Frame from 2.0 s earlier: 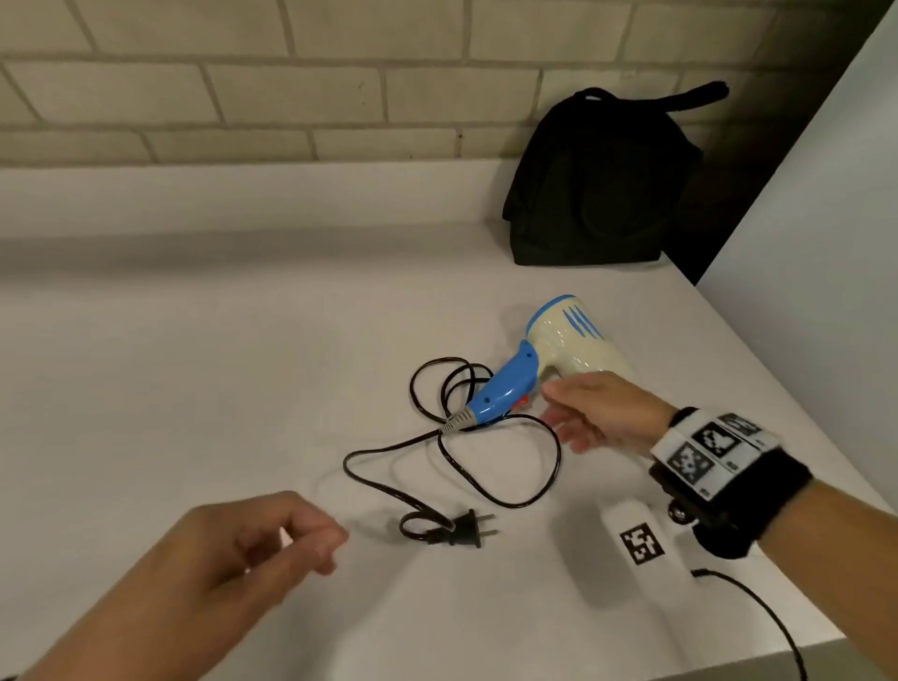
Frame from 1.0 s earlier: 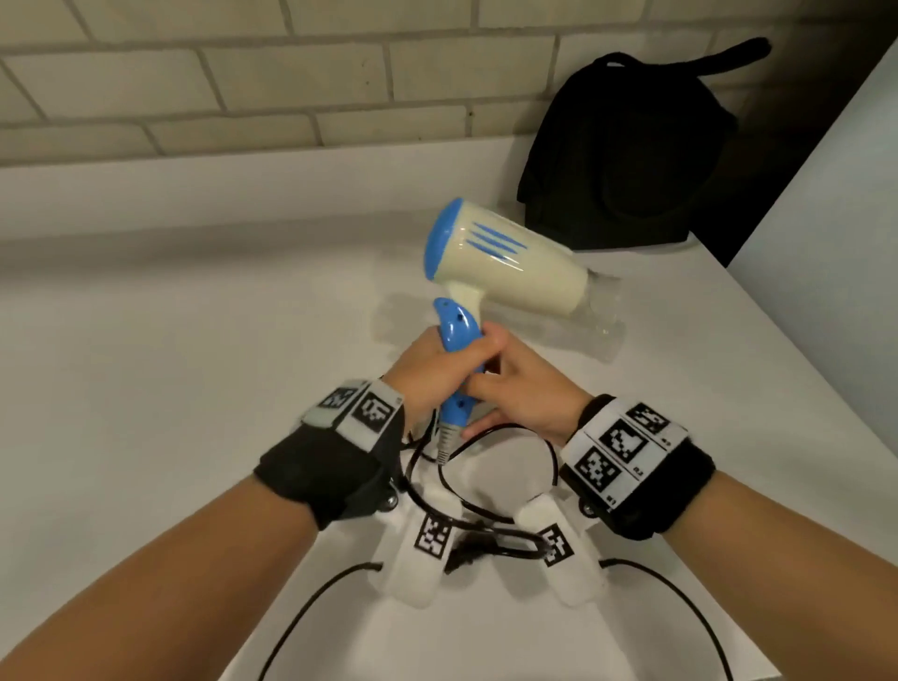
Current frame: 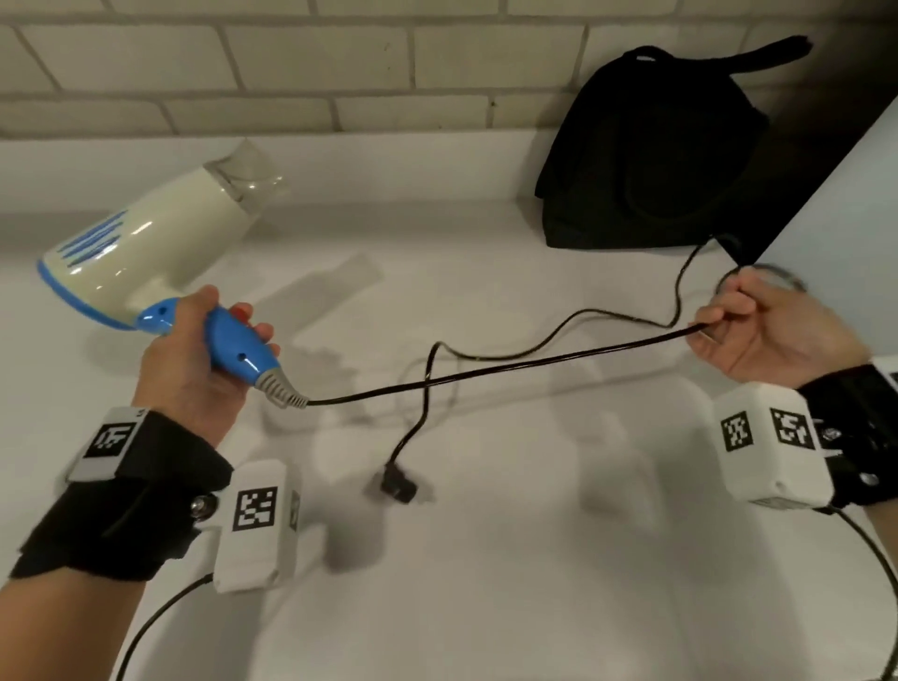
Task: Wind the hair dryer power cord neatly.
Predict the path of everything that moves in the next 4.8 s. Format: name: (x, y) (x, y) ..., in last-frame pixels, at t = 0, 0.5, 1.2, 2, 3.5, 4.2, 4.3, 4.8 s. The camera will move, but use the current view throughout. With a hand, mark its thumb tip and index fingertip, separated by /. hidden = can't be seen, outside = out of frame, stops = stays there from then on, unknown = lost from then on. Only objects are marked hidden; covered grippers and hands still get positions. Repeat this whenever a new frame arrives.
cream and blue hair dryer: (157, 253) (195, 306) (289, 326) (297, 334) (261, 351) stops
black power cord with plug: (561, 354) (600, 376) (564, 405) (560, 304) (416, 369) (516, 349) (529, 359) (489, 465)
left hand: (212, 282)/(217, 297) (236, 331)/(239, 342) (314, 358)/(312, 370) (312, 373)/(278, 423) (348, 267)/(365, 247) (371, 427)/(379, 449) (364, 458)/(364, 478) (471, 397)/(462, 403)
right hand: (747, 261)/(756, 285) (691, 367)/(694, 314) (554, 343)/(556, 319) (635, 132)/(618, 159) (527, 278)/(543, 183) (690, 253)/(672, 287) (700, 273)/(689, 298) (490, 425)/(412, 337)

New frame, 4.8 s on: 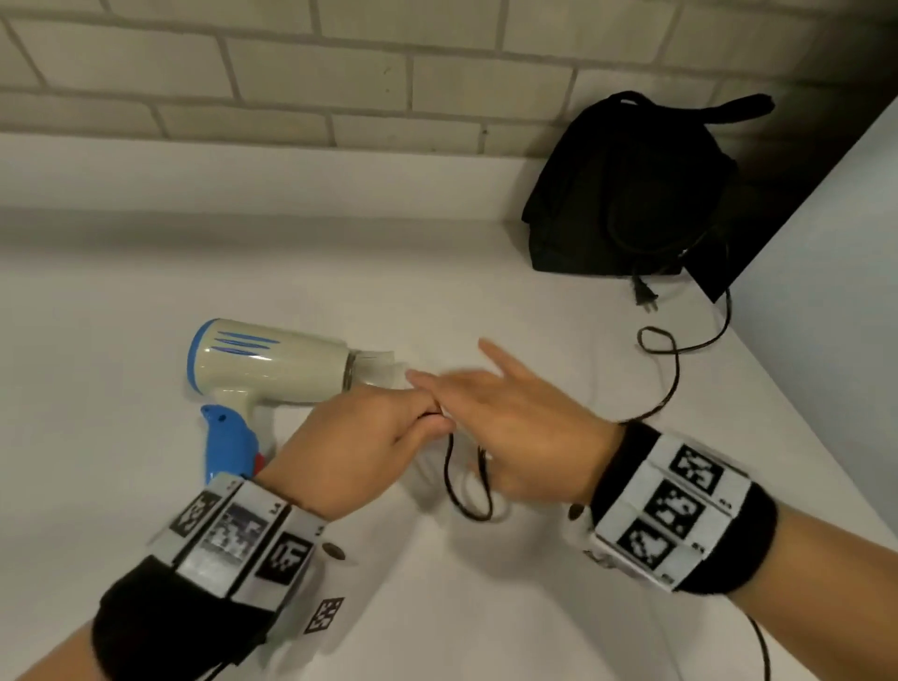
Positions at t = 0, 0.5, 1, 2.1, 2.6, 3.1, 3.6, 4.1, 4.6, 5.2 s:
black power cord with plug: (484, 484) (467, 533) (453, 418) (510, 319) (411, 378) (467, 401) (431, 425) (409, 451) (509, 421) (445, 434)
left hand: (464, 416)/(452, 422) (411, 402)/(401, 404) (323, 372)/(323, 365) (294, 424)/(315, 458) (379, 445)/(417, 433) (387, 412)/(392, 351) (382, 416)/(405, 452) (360, 374)/(358, 442) (373, 326)/(389, 375) (426, 404)/(416, 451)
right hand: (479, 444)/(406, 354) (374, 456)/(364, 477) (427, 335)/(412, 355) (580, 318)/(588, 341) (401, 386)/(383, 308) (368, 474)/(379, 488) (389, 438)/(387, 391) (378, 376)/(398, 418) (419, 447)/(410, 432) (411, 447)/(433, 383)

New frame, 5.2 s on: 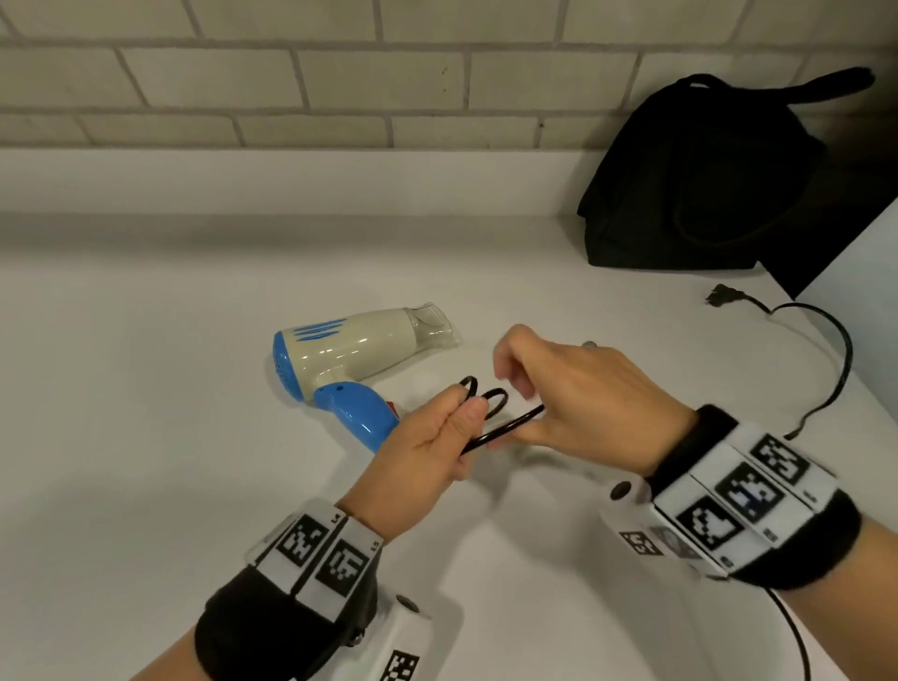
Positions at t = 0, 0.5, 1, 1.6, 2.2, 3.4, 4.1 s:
black power cord with plug: (502, 425) (484, 454) (458, 420) (451, 450) (484, 446) (459, 450) (468, 430)
left hand: (484, 396)/(473, 440) (442, 364)/(414, 435) (405, 359)/(388, 414) (431, 332)/(438, 398) (471, 410)/(459, 463) (439, 382)/(406, 441) (471, 346)/(476, 424)
right hand: (469, 436)/(490, 375) (454, 379)/(479, 422) (477, 410)/(469, 435) (470, 493)/(489, 488) (457, 460)/(471, 420) (453, 370)/(480, 442) (457, 493)/(502, 485)

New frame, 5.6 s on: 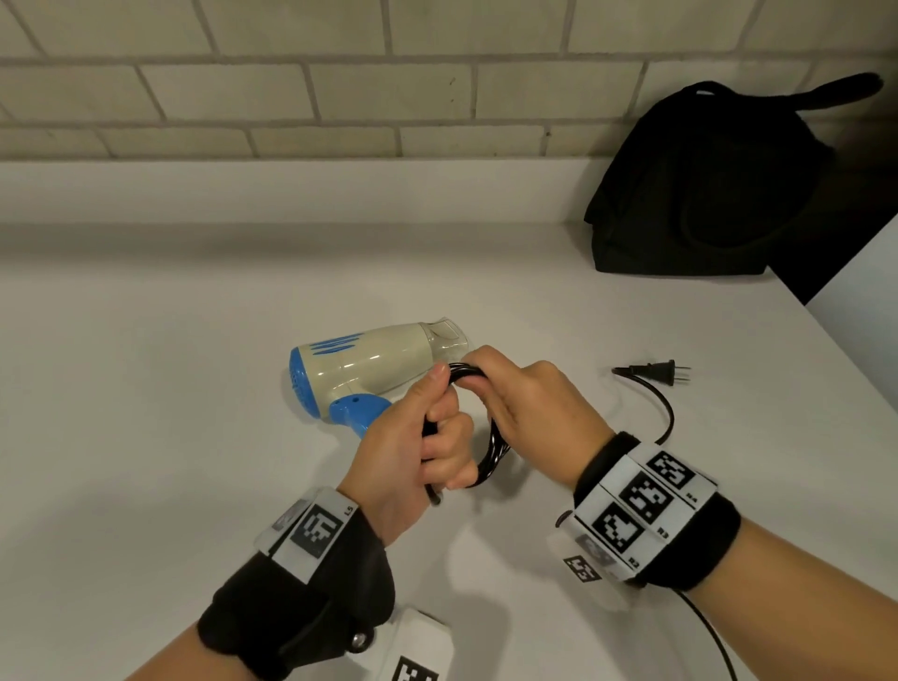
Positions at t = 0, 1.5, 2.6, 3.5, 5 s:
black power cord with plug: (470, 425) (490, 442) (462, 437) (457, 443) (465, 453)
left hand: (446, 358)/(435, 423) (495, 425)/(475, 473) (433, 357)/(408, 443) (437, 403)/(448, 447) (459, 400)/(458, 440)
right hand: (455, 377)/(457, 369) (508, 458)/(485, 446) (468, 366)/(453, 366) (470, 443)/(432, 366) (476, 440)/(472, 442)

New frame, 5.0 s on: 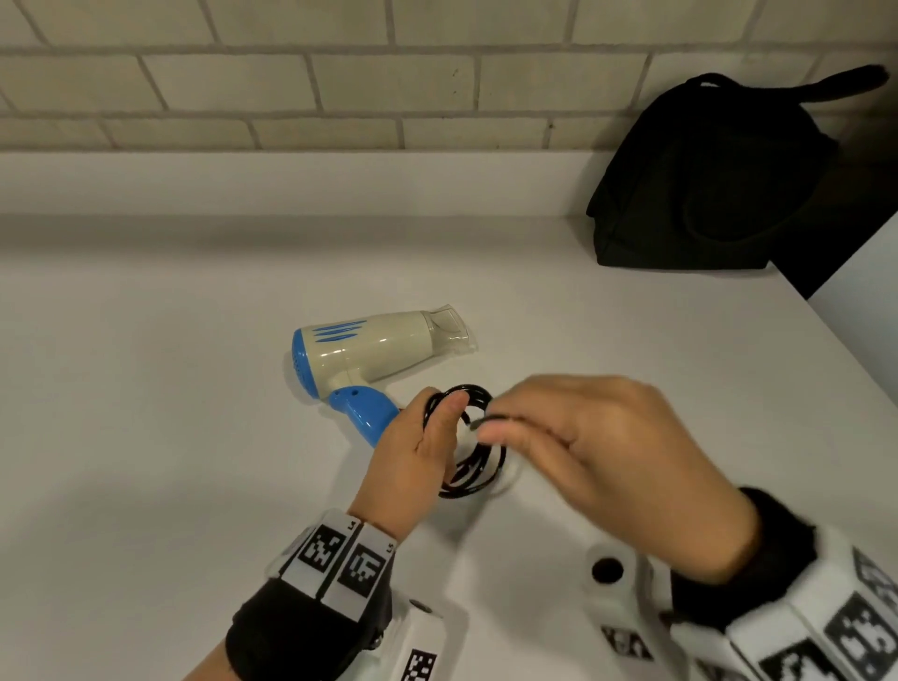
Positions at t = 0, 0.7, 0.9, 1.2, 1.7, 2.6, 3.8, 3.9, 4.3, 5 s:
black power cord with plug: (466, 441) (489, 469) (497, 476) (484, 456) (470, 453) (472, 419) (464, 461) (477, 472) (475, 449) (460, 424)
left hand: (460, 389)/(458, 430) (489, 401)/(497, 442) (521, 449)/(508, 453) (488, 410)/(489, 428) (466, 407)/(461, 435) (474, 371)/(484, 385) (469, 411)/(498, 390) (493, 425)/(513, 395) (503, 442)/(504, 407) (479, 385)/(465, 355)
right hand: (477, 427)/(472, 430) (469, 317)/(471, 320) (440, 389)/(444, 405) (464, 428)/(462, 436) (471, 415)/(453, 431) (467, 422)/(469, 371) (548, 359)/(556, 339) (561, 288)/(584, 271) (469, 357)/(464, 370) (463, 425)/(470, 381)

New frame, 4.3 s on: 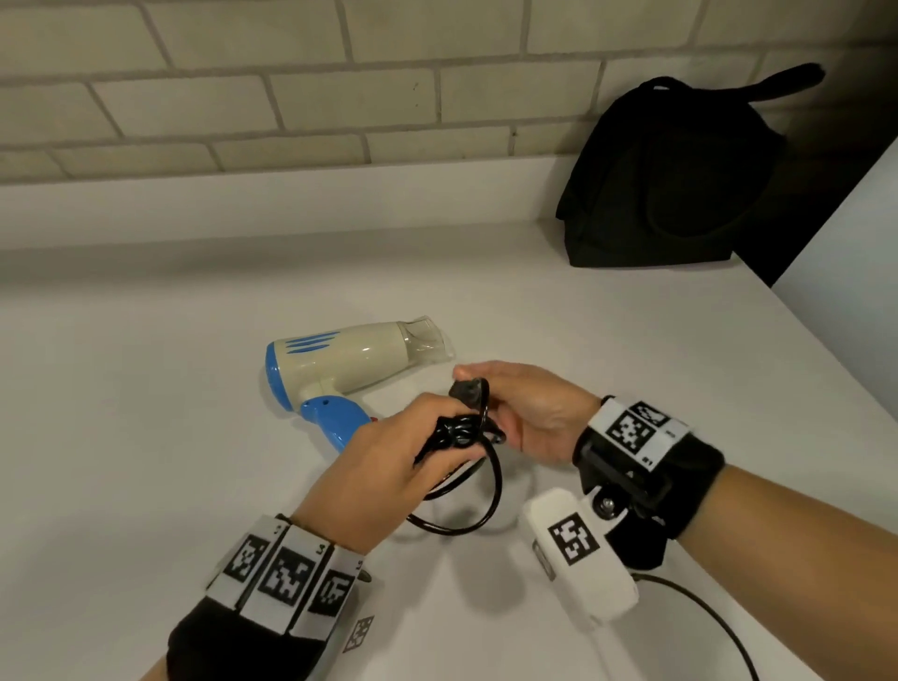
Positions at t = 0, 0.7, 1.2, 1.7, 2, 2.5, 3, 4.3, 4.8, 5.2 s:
black power cord with plug: (460, 463) (444, 440) (444, 446) (451, 472) (455, 471) (462, 480) (481, 479) (466, 477) (475, 437) (450, 426)
left hand: (487, 457)/(486, 420) (460, 399)/(444, 369) (466, 396)/(465, 398) (473, 394)/(461, 394) (466, 392)/(454, 406) (466, 387)/(453, 429) (513, 453)/(494, 448) (482, 415)/(489, 404) (464, 430)/(448, 437) (431, 427)/(444, 426)
right hand: (449, 370)/(445, 383) (448, 440)/(451, 396) (469, 431)/(449, 426) (470, 454)/(464, 444) (488, 455)/(490, 448) (486, 461)/(508, 429) (505, 360)/(489, 386) (483, 428)/(453, 419) (474, 406)/(480, 400) (454, 383)/(482, 379)

